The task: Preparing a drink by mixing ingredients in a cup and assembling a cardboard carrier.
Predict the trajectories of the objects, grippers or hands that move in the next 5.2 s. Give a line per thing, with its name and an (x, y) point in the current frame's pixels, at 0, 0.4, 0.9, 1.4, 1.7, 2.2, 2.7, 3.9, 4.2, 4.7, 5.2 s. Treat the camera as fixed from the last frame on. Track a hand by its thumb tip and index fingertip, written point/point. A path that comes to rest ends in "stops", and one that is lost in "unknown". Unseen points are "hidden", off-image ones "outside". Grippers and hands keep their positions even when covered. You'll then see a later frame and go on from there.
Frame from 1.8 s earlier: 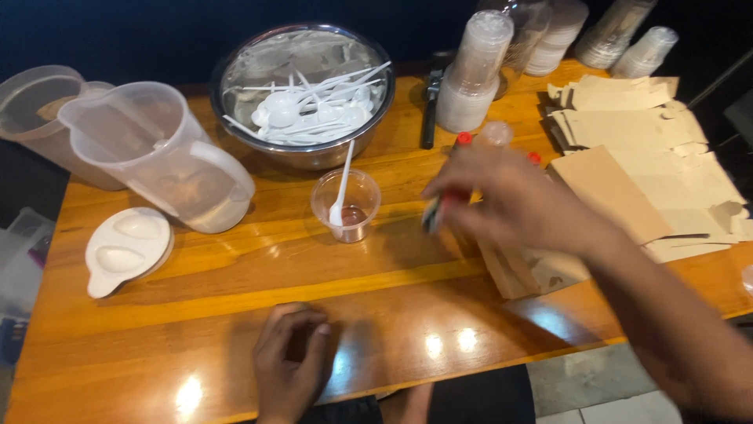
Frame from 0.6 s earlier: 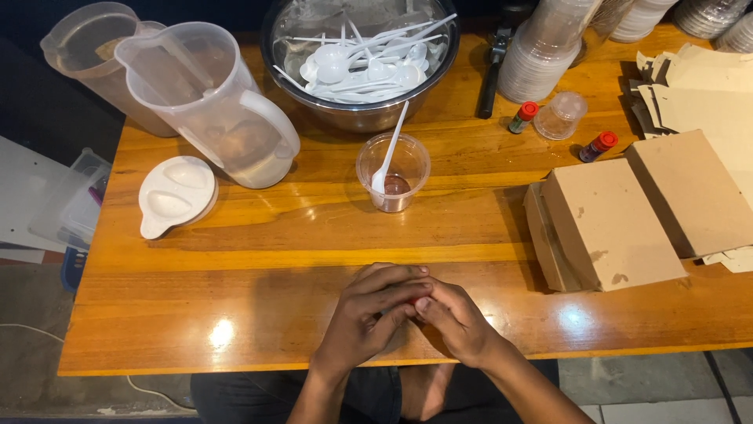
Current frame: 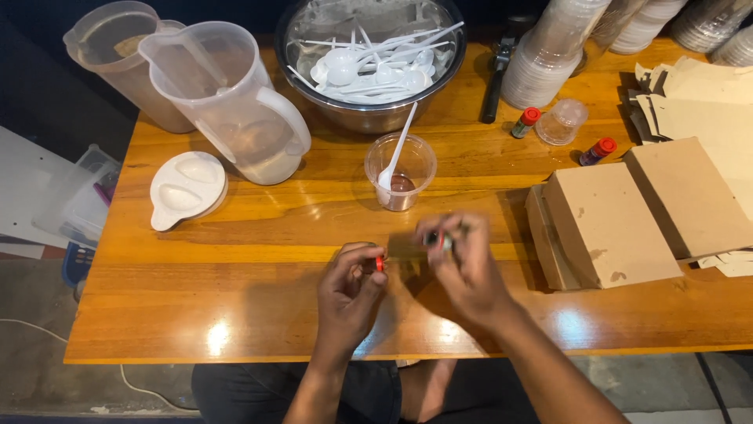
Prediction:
small green-labeled flavoring bottle: (440, 243) (432, 156) (426, 152) (442, 201) (415, 274) (423, 307) (428, 295) (533, 167) stops
red bottle cap: (379, 264) (380, 257) (381, 257) (377, 257) (396, 260) (420, 293) (431, 271) (523, 161) stops
clear plastic water pitcher: (229, 106) (229, 106) (229, 106) (229, 106) (229, 106) (229, 106) (229, 106) (261, 172) (396, 240) (523, 218) (506, 207)
left hand: (383, 272)/(383, 253) (383, 267)/(382, 246) (386, 266)/(384, 245) (380, 267)/(375, 247) (396, 271)/(394, 263) (435, 330)/(418, 289) (453, 354)/(419, 259) (285, 230)/(190, 194) (420, 319)/(365, 286) (324, 198)/(325, 184) (330, 196)/(330, 203)
right hand: (435, 249)/(442, 229) (440, 163)/(434, 144) (431, 159)/(416, 145) (448, 211)/(438, 180) (427, 289)/(412, 258) (427, 315)/(415, 286) (437, 303)/(423, 240) (362, 357)/(374, 184) (447, 328)/(471, 284) (578, 222)/(607, 210) (534, 181)/(561, 159)

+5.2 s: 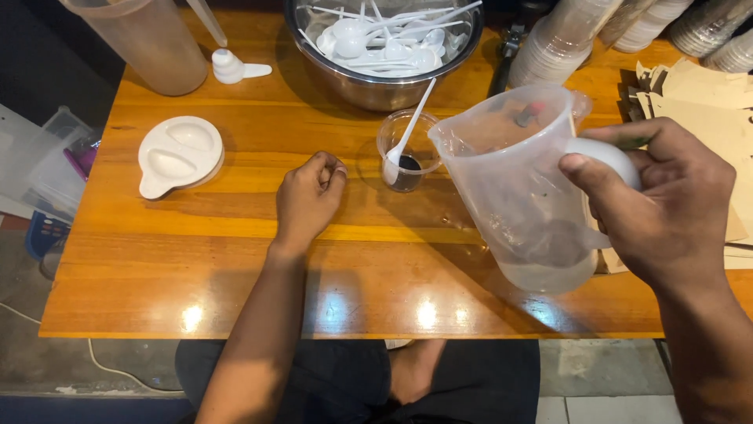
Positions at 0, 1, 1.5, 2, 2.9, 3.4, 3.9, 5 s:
clear plastic water pitcher: (524, 188) (525, 201) (530, 201) (533, 203) (533, 203) (517, 185) (375, 172) (257, 78)
white plastic spoon: (409, 130) (409, 130) (409, 130) (409, 130) (409, 130) (409, 130) (409, 130) (456, 121)
left hand: (339, 170)/(339, 178) (337, 167)/(337, 177) (336, 168)/(336, 177) (337, 168)/(337, 178) (335, 168)/(334, 178) (504, 337)/(424, 180) (452, 293)/(420, 245) (332, 105)/(191, 53)
right hand: (565, 160)/(593, 139) (539, 153)/(558, 119) (542, 149)/(561, 116) (545, 149)/(561, 118) (540, 151)/(558, 125) (578, 172)/(613, 156) (563, 269)/(498, 223) (449, 120)/(466, 115)

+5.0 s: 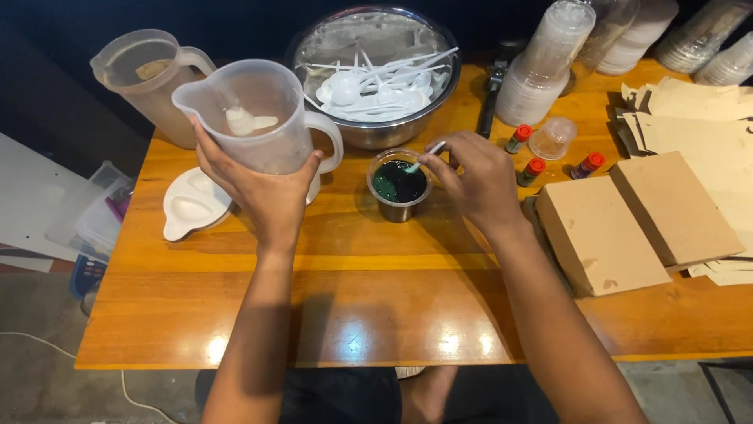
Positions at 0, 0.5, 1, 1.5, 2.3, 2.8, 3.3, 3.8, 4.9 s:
white plastic spoon: (424, 159) (410, 178) (415, 182) (413, 180) (419, 184) (416, 181) (415, 185) (422, 192) (419, 176)
left hand: (320, 151)/(197, 124) (316, 153)/(187, 153) (408, 217)/(370, 168) (397, 224)/(375, 143) (401, 223)/(395, 159) (400, 224)/(393, 164) (405, 232)/(391, 168) (404, 228)/(395, 179) (411, 218)/(396, 156)
right hand: (421, 158)/(436, 153) (413, 175)/(409, 161) (419, 178)/(412, 161) (418, 173)/(414, 163) (423, 175)/(414, 168) (419, 174)/(415, 166) (417, 176)/(412, 173) (425, 188)/(417, 183) (425, 166)/(416, 164)

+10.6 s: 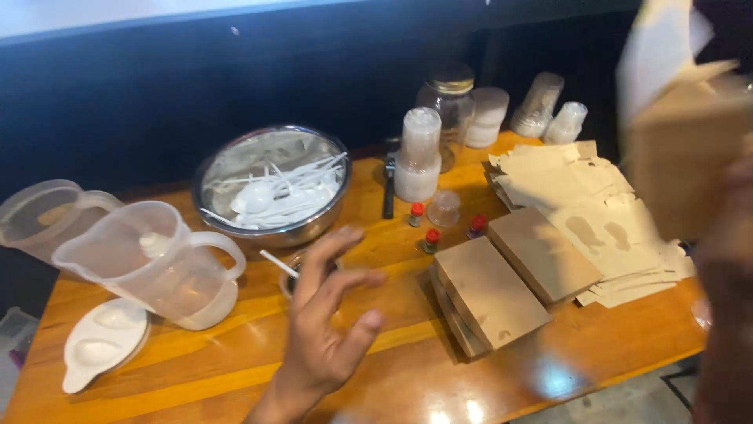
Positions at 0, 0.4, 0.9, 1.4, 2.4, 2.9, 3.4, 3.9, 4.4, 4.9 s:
brown cardboard carrier blank: (680, 124) (295, 194) (370, 201) (406, 221) (372, 221) (362, 214) (357, 226) (359, 228) (368, 229) (377, 223)
left hand: (374, 312)/(380, 280) (313, 321)/(254, 182) (244, 314)/(297, 252) (250, 378)/(301, 293) (256, 285)/(264, 265) (241, 249)/(265, 240) (243, 244)/(254, 235) (251, 250)/(257, 235) (243, 251)/(263, 242) (257, 259)/(266, 246)
right hand: (731, 185)/(740, 177) (392, 308)/(354, 212) (527, 146)/(474, 93) (434, 259)/(493, 191) (366, 248)/(383, 241) (339, 245)/(336, 247) (327, 255)/(336, 272) (322, 264)/(334, 273) (319, 270)/(336, 263) (325, 256)/(330, 252)

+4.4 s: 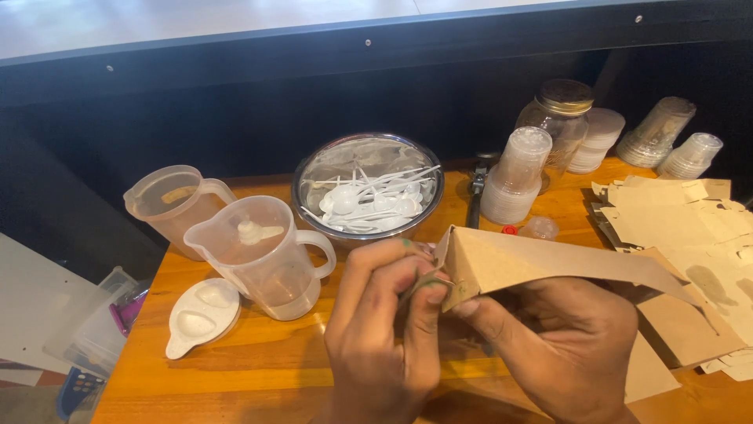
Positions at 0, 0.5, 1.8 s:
brown cardboard carrier blank: (547, 271) (565, 267) (535, 263)
left hand: (430, 280)/(431, 268) (445, 291)/(445, 275) (438, 279)/(431, 276)
right hand: (463, 300)/(481, 295) (474, 287)/(481, 284) (458, 296)/(481, 283)

